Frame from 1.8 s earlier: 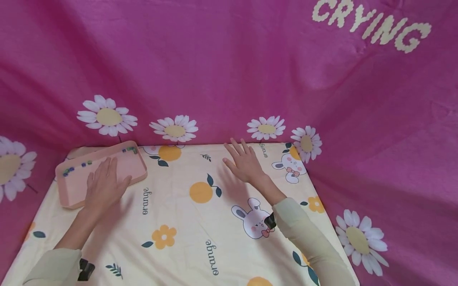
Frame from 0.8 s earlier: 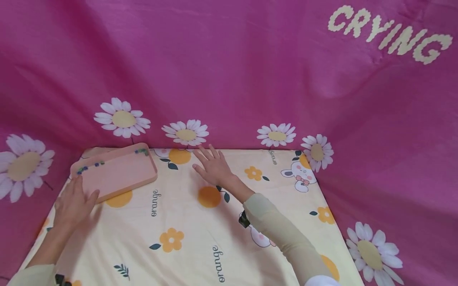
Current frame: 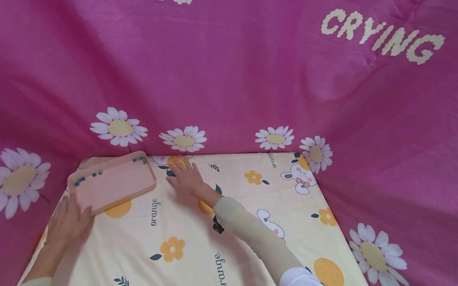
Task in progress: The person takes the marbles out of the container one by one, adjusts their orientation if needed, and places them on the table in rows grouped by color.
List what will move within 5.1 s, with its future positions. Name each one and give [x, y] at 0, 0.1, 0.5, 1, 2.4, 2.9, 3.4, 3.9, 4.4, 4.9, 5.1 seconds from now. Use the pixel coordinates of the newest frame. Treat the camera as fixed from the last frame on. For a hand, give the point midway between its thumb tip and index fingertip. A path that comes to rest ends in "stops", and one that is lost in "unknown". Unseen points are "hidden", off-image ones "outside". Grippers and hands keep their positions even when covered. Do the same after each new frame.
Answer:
pink plastic tray: [112, 184] [112, 184] [112, 184] [111, 184] [112, 184] [113, 186] [118, 185] [128, 182] [138, 181] [152, 180] [160, 179]
left hand: [90, 195] [90, 195] [86, 196] [81, 199] [81, 200] [81, 200] [86, 198] [97, 195] [109, 192] [123, 189] [131, 188]
right hand: [174, 170] [172, 170] [162, 170] [158, 169] [159, 174] [159, 174] [164, 173] [173, 171] [183, 171] [196, 172] [202, 171]

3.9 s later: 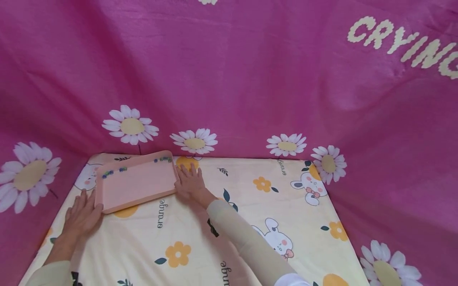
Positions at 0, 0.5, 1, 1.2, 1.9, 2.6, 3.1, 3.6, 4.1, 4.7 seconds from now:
pink plastic tray: [137, 182] [147, 182] [161, 181] [169, 180] [187, 182] [206, 185] [216, 188] stops
left hand: [105, 193] [117, 191] [131, 189] [139, 188] [158, 188] [177, 188] [189, 192] [194, 193] stops
right hand: [181, 172] [191, 172] [205, 174] [211, 174] [229, 179] [244, 184] [254, 188] [258, 188] [258, 187] [253, 183]

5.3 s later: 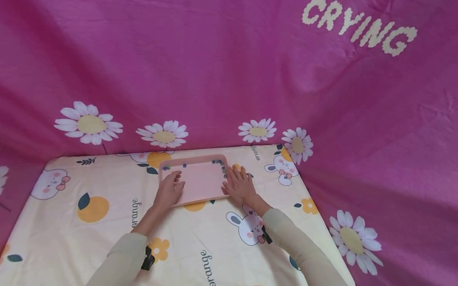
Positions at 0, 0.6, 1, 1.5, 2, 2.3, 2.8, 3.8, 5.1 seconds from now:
green glass marble: [225, 176] [225, 176] [225, 176] [225, 176] [224, 174] [223, 173] [222, 171] [224, 204] [222, 210]
left hand: [187, 175] [212, 179] [217, 177] [223, 174] [228, 172] [230, 172] [227, 172] [231, 199] [227, 207]

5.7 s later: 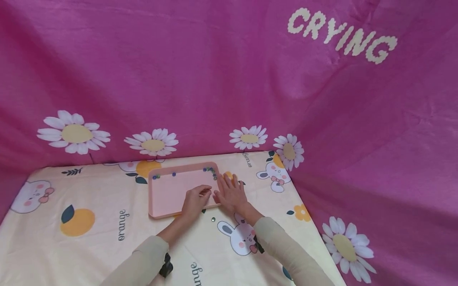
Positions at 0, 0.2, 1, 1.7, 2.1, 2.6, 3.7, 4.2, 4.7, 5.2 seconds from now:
green glass marble: [215, 179] [215, 179] [215, 179] [216, 178] [215, 179] [209, 180] [204, 211] [203, 219] stops
left hand: [216, 188] [215, 183] [217, 178] [219, 176] [221, 176] [214, 177] [210, 209] [209, 216] stops

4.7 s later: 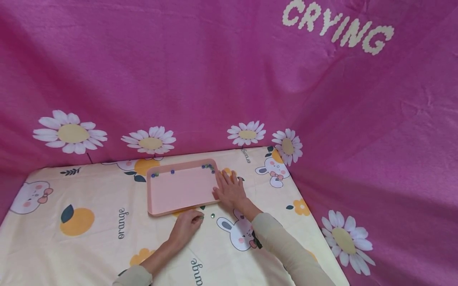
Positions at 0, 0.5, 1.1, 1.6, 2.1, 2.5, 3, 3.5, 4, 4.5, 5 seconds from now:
left hand: [207, 214] [207, 213] [210, 188] [212, 174] [214, 170] [216, 169] [215, 168] [218, 168] [218, 168] [218, 169] [214, 165]

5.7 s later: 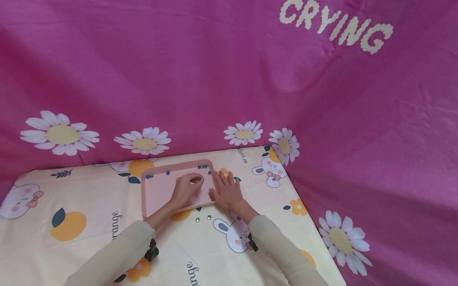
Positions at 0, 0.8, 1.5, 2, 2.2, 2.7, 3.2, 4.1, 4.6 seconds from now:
green glass marble: [201, 180] [195, 210] [187, 221] stops
left hand: [207, 177] [201, 206] [192, 219] [193, 217] [192, 217] [193, 215] [202, 189] [208, 171] [209, 169]

